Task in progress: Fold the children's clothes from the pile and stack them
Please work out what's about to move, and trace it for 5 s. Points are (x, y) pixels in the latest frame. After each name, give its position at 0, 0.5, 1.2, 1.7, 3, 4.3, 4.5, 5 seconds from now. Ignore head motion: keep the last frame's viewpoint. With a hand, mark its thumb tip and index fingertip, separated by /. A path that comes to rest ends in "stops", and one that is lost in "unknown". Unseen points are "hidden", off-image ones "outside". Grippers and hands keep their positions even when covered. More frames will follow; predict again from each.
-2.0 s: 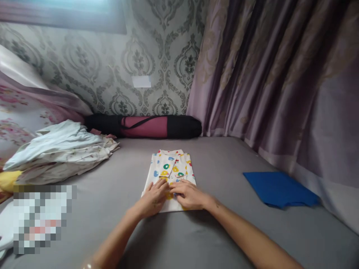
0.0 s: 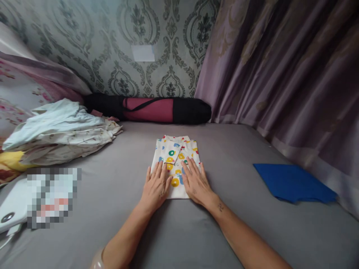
right hand: (183, 177)/(181, 163) (185, 176)/(185, 164) (184, 171)/(183, 163) (168, 152)/(172, 143) (158, 140)/(159, 138) (155, 144)/(154, 139) (152, 149)/(155, 142) (163, 144)/(165, 138)

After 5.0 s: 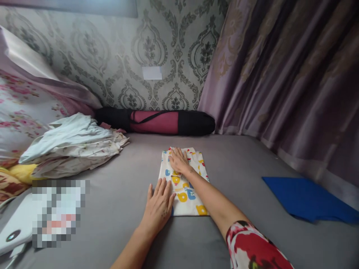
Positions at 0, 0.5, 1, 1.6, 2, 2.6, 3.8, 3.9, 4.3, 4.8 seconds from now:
left hand: (173, 195)/(171, 182) (172, 195)/(171, 183) (173, 195)/(170, 183) (182, 203)/(180, 189) (182, 194)/(180, 180) (180, 191)/(178, 180) (175, 193)/(175, 182) (175, 193)/(174, 182) (172, 191)/(172, 182) (172, 191)/(175, 185)
right hand: (169, 157)/(170, 150) (175, 155)/(175, 150) (191, 157)/(192, 151) unknown

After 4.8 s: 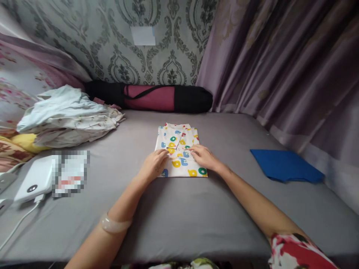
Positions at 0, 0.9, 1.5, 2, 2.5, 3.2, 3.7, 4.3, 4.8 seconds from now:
white child's shirt with colorful letter print: (179, 150) (178, 149) (178, 150) (179, 150) (180, 166) (178, 153) stops
left hand: (167, 158)/(170, 154) (167, 174)/(169, 174) (151, 171)/(162, 166) (146, 169)/(160, 162) (147, 185)/(156, 181) (159, 145)/(159, 146) (159, 145)/(159, 145) (156, 153)/(153, 158) (160, 153)/(155, 158)
right hand: (192, 152)/(186, 150) (200, 174)/(194, 171) (206, 172)/(194, 165) (213, 169)/(198, 162) (219, 186)/(206, 185) (199, 142)/(198, 146) (198, 143)/(199, 145) (202, 149)/(201, 152) (201, 156)/(200, 159)

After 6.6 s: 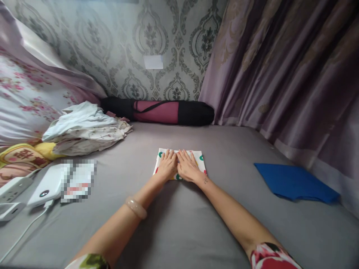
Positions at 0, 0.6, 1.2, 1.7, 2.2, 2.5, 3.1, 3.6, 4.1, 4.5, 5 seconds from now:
left hand: (176, 162)/(177, 155) (178, 161)/(174, 153) (174, 159)/(170, 151) (167, 157)/(166, 151) (162, 158)/(165, 152) (158, 154)/(161, 149) (155, 152)/(158, 148) (153, 150)/(158, 148) (172, 160)/(174, 152) (175, 161)/(174, 154) (173, 160)/(170, 151)
right hand: (179, 164)/(178, 153) (180, 163)/(178, 154) (187, 159)/(190, 152) (191, 159)/(194, 152) (175, 162)/(179, 152) (172, 160)/(176, 151) (164, 159)/(167, 151) (154, 163)/(157, 153) (178, 161)/(178, 152) (178, 162)/(179, 153) (189, 160)/(193, 152)

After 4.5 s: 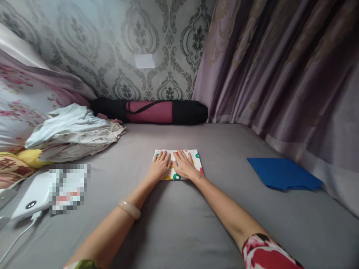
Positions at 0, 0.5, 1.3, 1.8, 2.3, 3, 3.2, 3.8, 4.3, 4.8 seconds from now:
white child's shirt with colorful letter print: (177, 164) (177, 164) (177, 165) (177, 164) (178, 143) (176, 170) stops
left hand: (171, 162)/(170, 154) (169, 160)/(165, 152) (168, 154)/(166, 150) (167, 153)/(168, 149) (164, 140)/(165, 138) (159, 178)/(167, 176) (171, 166)/(172, 157) (174, 164)/(173, 158) (173, 164)/(170, 157) (171, 165)/(166, 157)
right hand: (174, 162)/(175, 152) (185, 159)/(189, 151) (190, 153)/(187, 150) (193, 154)/(190, 149) (200, 143)/(195, 141) (201, 173)/(192, 176) (184, 166)/(179, 157) (176, 165)/(174, 156) (176, 164)/(175, 155) (181, 163)/(182, 154)

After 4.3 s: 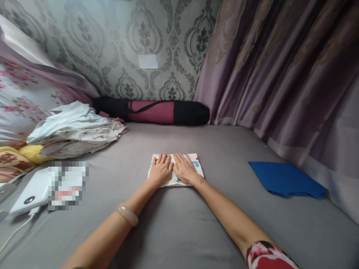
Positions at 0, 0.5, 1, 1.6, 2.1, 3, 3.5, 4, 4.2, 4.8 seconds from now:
white child's shirt with colorful letter print: (176, 170) (176, 170) (176, 170) (176, 170) (174, 172) (202, 167) (274, 172) (282, 173) (282, 175) (280, 177)
left hand: (172, 165)/(170, 157) (170, 166)/(166, 157) (158, 161)/(159, 156) (155, 162)/(154, 158) (157, 169)/(150, 172) (199, 155)/(193, 150) (259, 166)/(257, 156) (273, 175)/(265, 162) (276, 179)/(264, 165) (272, 183)/(263, 168)
right hand: (175, 165)/(175, 156) (181, 164)/(182, 155) (183, 163)/(184, 154) (169, 166)/(169, 157) (197, 165)/(199, 169) (230, 172)/(226, 165) (306, 180)/(295, 167) (314, 176)/(302, 164) (313, 176)/(301, 166) (311, 180)/(300, 170)

